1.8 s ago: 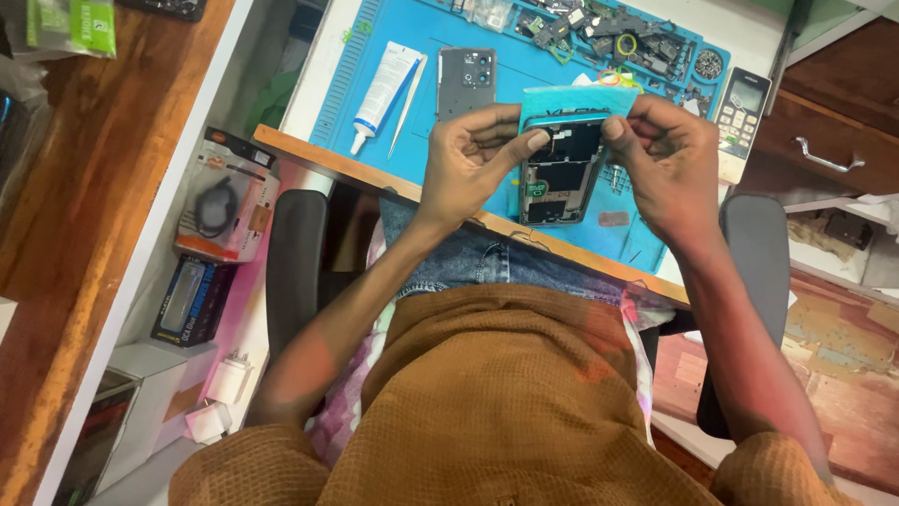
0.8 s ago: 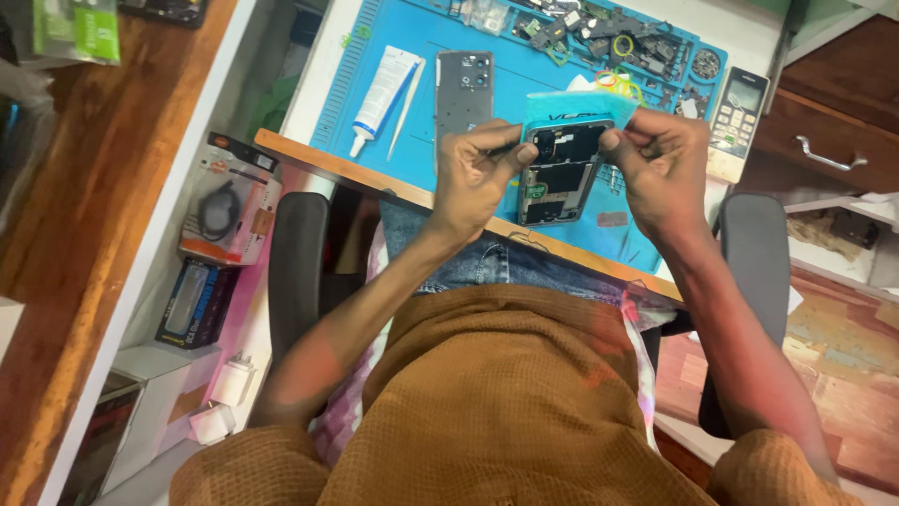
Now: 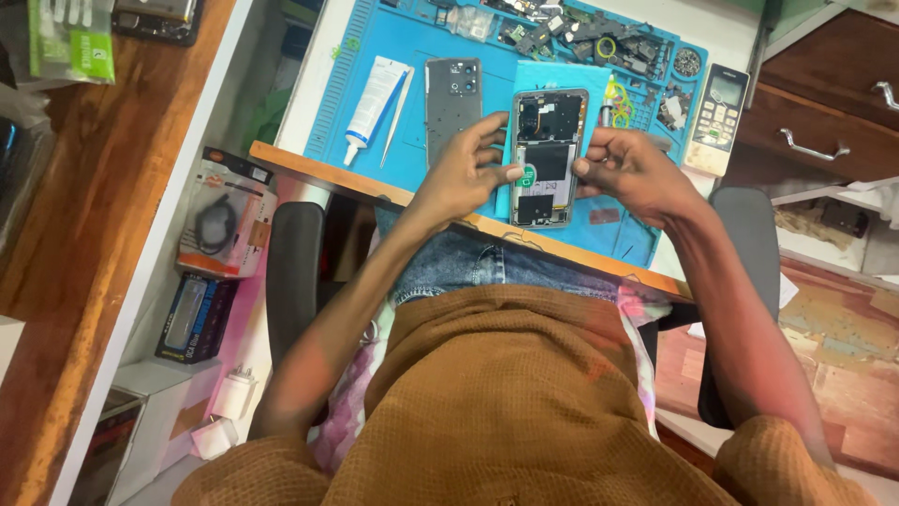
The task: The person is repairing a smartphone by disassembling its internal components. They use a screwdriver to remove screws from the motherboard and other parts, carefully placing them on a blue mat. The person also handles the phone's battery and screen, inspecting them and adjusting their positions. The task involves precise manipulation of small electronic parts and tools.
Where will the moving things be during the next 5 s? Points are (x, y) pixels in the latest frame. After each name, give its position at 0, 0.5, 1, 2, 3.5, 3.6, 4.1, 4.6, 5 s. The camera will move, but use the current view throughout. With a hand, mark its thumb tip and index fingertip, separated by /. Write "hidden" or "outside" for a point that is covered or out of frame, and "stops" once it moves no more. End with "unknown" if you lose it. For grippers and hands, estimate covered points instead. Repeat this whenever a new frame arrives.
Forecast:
opened smartphone on a turquoise backing card: (548, 157) (524, 130) (517, 129) (485, 187) (500, 164) (503, 164) (502, 172) (513, 159) (512, 164)
left hand: (522, 173)/(508, 113) (503, 145)/(490, 97) (503, 145)/(472, 89) (460, 172)/(480, 154) (497, 172)/(492, 149) (493, 168)/(491, 145) (514, 171)/(519, 156) (518, 171)/(510, 146) (506, 182)/(497, 153)
right hand: (575, 170)/(562, 160) (575, 156)/(561, 140) (564, 167)/(553, 158) (546, 203)/(511, 203) (574, 187)/(591, 158) (571, 185)/(583, 157) (566, 191)/(576, 158) (558, 181)/(589, 143) (578, 185)/(617, 143)

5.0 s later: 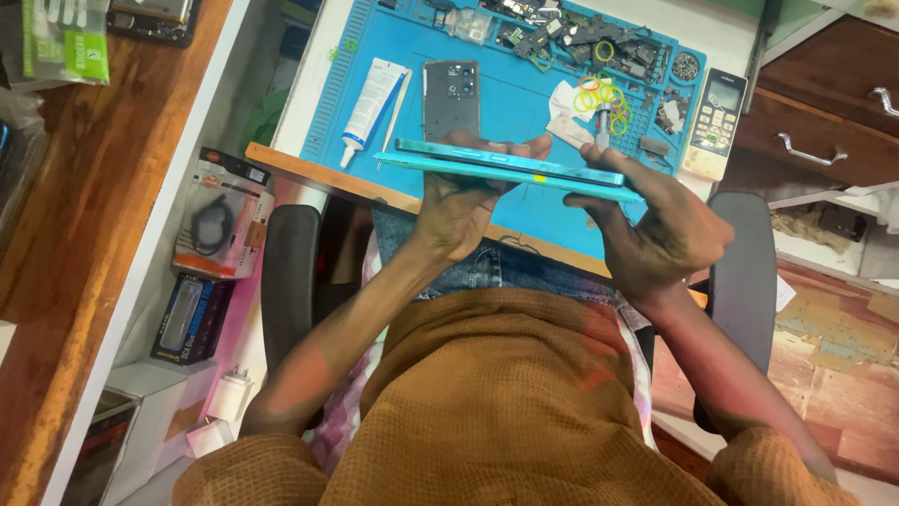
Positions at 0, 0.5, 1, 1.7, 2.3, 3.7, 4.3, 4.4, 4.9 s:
opened smartphone on a turquoise backing card: (508, 166) (482, 170) (482, 179) (505, 165) (512, 184) (536, 209) (568, 172) (579, 174) (561, 172)
left hand: (503, 184)/(493, 155) (492, 180)/(476, 152) (473, 180)/(474, 159) (515, 179)/(510, 151) (514, 188)/(521, 165) (510, 210)/(534, 184) (528, 185)/(467, 79) (532, 193)/(498, 84) (521, 204)/(500, 159)
right hand: (574, 187)/(614, 145) (560, 197)/(577, 158) (584, 197)/(570, 176) (565, 190)/(578, 155) (563, 194)/(581, 157) (543, 212)/(549, 189) (599, 193)/(625, 168) (622, 191)/(640, 174) (596, 191)/(604, 164)

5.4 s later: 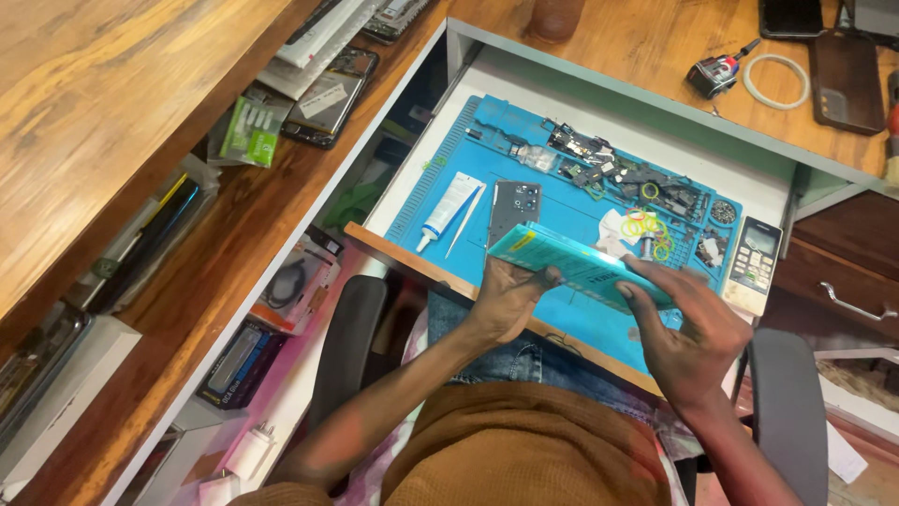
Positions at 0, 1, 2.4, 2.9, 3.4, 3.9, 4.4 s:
opened smartphone on a turquoise backing card: (579, 267) (538, 261) (543, 267) (558, 288) (557, 291) (563, 291) (562, 276)
left hand: (556, 276)/(555, 254) (521, 264)/(524, 241) (513, 277)/(513, 253) (571, 309)/(573, 265) (558, 302)/(568, 270) (561, 317)/(566, 273) (564, 308)/(568, 271)
right hand: (622, 284)/(632, 259) (598, 289)/(630, 280) (598, 292)/(647, 283) (591, 291)/(588, 285) (567, 304)/(577, 285) (568, 300)/(584, 279) (575, 315)/(586, 262)

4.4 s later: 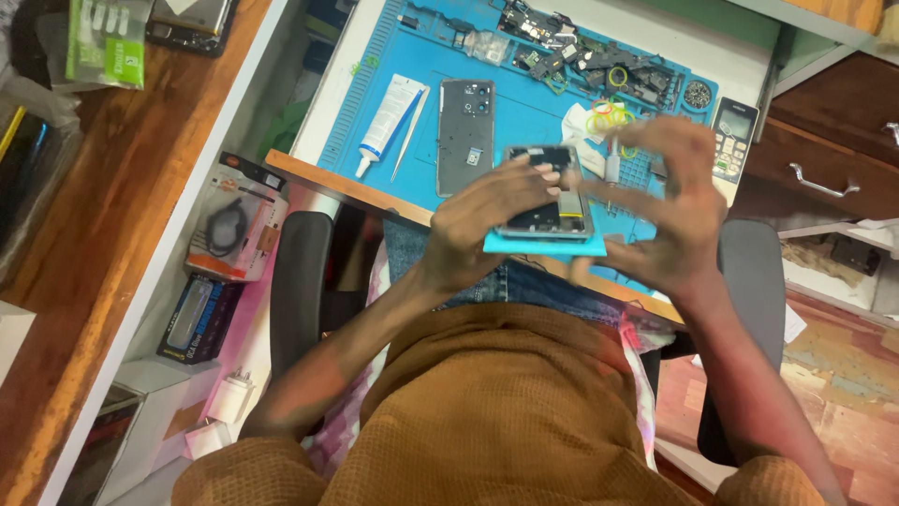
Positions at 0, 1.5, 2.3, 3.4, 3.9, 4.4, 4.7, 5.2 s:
silver precision screwdriver: (612, 159) (612, 159) (645, 153) (620, 120) (612, 119) (584, 129) (571, 137) (567, 131)
left hand: (547, 237)/(553, 195) (502, 207)/(503, 157) (491, 181)/(493, 122) (540, 235)/(547, 197) (539, 233)/(548, 196) stops
right hand: (560, 246)/(575, 182) (582, 183)/(600, 161) (644, 149)/(637, 137) (611, 124)/(650, 69) (601, 128)/(645, 65) (595, 134)/(599, 88) (587, 142)/(590, 97) (592, 135)/(597, 83)

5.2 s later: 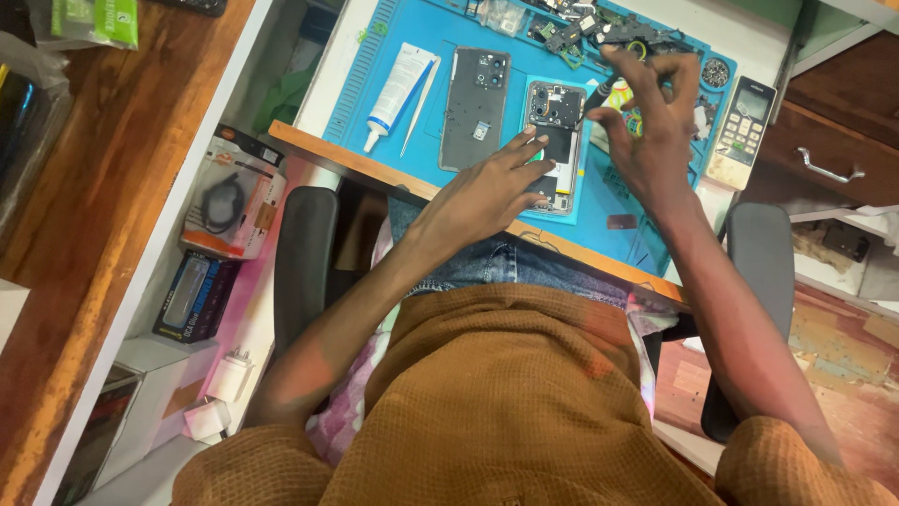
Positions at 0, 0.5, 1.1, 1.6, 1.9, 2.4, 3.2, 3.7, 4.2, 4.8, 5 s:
silver precision screwdriver: (598, 93) (595, 92) (594, 93) (507, 62) (474, 59) (489, 69) (520, 60) (522, 58) (512, 62) (529, 38) (531, 38)
left hand: (539, 205)/(548, 171) (540, 203)/(545, 172) (543, 202)/(544, 169) (548, 201)/(548, 167) (551, 202)/(549, 172) (549, 202)/(549, 165) (548, 199)/(549, 174) (499, 128)/(471, 82) (489, 110)/(484, 103) (467, 97)/(473, 79) (469, 98)/(473, 80)
right hand: (600, 108)/(611, 51) (597, 105)/(602, 54) (609, 101)/(605, 49) (503, 75)/(527, 2) (476, 61)/outside (493, 71)/(506, 4) (523, 56)/(543, 0) (527, 53)/(545, 5) (515, 61)/(537, 2) (532, 43)/outside (535, 42)/outside

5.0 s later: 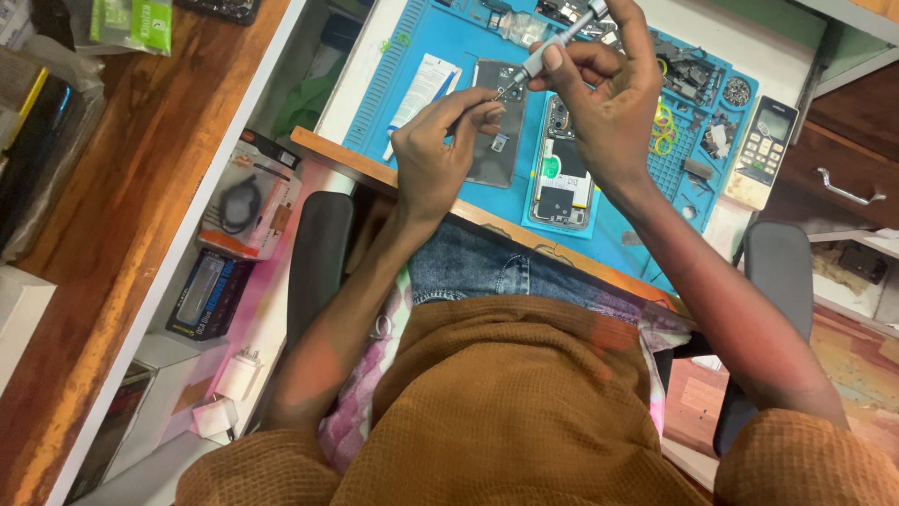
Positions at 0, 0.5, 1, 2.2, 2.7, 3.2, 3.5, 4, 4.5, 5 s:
silver precision screwdriver: (549, 51) (554, 49) (578, 30) (648, 71) (629, 66) (631, 67) (624, 69) (621, 69) (609, 78) (601, 89)
left hand: (486, 107)/(491, 90) (483, 106)/(491, 85) (479, 109)/(489, 94) (527, 181)/(543, 177) (530, 183)/(542, 177) (529, 180)/(541, 178) (529, 180)/(541, 177) (530, 178)/(538, 178) (525, 172)/(533, 173) (520, 136)/(528, 136)
right hand: (553, 54)/outside (557, 55)/outside (597, 33)/outside (640, 64)/(693, 19) (619, 78)/(651, 19) (619, 85)/(641, 25) (619, 84)/(636, 26) (615, 88)/(634, 24) (613, 90)/(623, 30) (595, 105)/(657, 42)

